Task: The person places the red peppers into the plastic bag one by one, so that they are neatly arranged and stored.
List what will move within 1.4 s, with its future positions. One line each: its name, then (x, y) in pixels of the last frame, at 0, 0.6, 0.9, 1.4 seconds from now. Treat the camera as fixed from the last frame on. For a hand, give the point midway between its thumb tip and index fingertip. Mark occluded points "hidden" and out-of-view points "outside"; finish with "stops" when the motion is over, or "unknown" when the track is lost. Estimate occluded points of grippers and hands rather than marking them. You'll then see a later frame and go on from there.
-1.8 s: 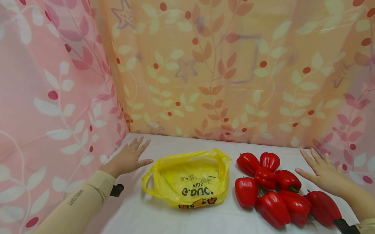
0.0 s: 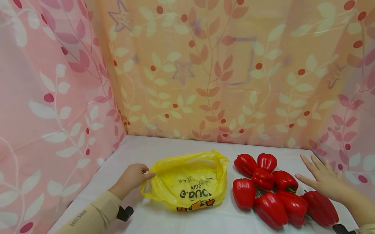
right hand: (301, 167) (303, 168) (304, 169) (311, 176)

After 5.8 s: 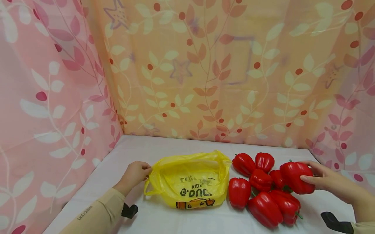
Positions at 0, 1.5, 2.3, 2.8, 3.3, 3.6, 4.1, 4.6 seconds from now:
red bell pepper: (297, 177) (220, 158) (188, 165) (180, 167) (177, 169) (176, 170) stops
right hand: (300, 173) (221, 153) (187, 161) (180, 163) (176, 166) stops

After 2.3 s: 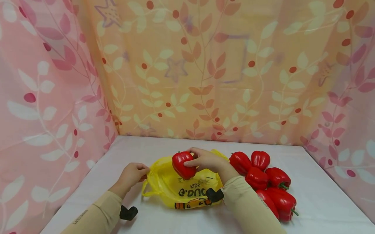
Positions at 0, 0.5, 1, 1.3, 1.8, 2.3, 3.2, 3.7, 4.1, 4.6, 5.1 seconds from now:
red bell pepper: (184, 165) (177, 167) (173, 169) (172, 170) (171, 172) (171, 172) (170, 172) (173, 170) stops
right hand: (183, 161) (176, 163) (173, 166) (172, 167) (170, 170) (172, 169) (171, 168) (175, 167) (174, 166) (176, 162) (185, 154)

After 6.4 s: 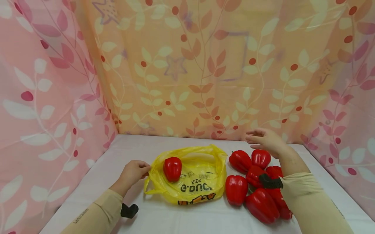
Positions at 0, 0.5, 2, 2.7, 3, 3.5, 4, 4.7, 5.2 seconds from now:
right hand: (246, 136) (272, 145) (279, 174) (281, 174) (284, 175) (285, 175) (289, 174) (279, 175) (281, 175)

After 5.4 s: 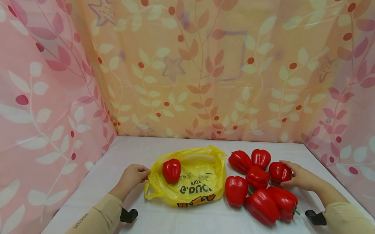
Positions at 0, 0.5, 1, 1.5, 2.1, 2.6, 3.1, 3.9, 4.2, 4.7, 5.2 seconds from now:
red bell pepper: (280, 172) (282, 174) (284, 175) (285, 174) (287, 165) (278, 152) (258, 143) (217, 143) (206, 146) (195, 150) (192, 158)
right hand: (281, 175) (285, 178) (288, 177) (290, 178) (292, 168) (282, 154) (261, 145) (219, 144) (208, 146) (197, 151) (193, 158)

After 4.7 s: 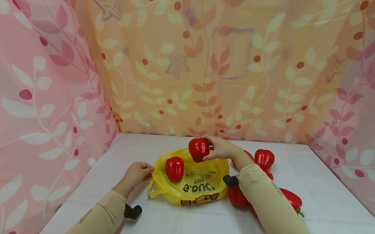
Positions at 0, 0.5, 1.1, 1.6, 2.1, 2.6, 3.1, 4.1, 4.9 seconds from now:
red bell pepper: (199, 150) (195, 157) (194, 163) stops
right hand: (200, 150) (197, 157) (195, 163) (193, 165) (194, 164) (198, 159) (203, 153) (247, 142) (266, 151)

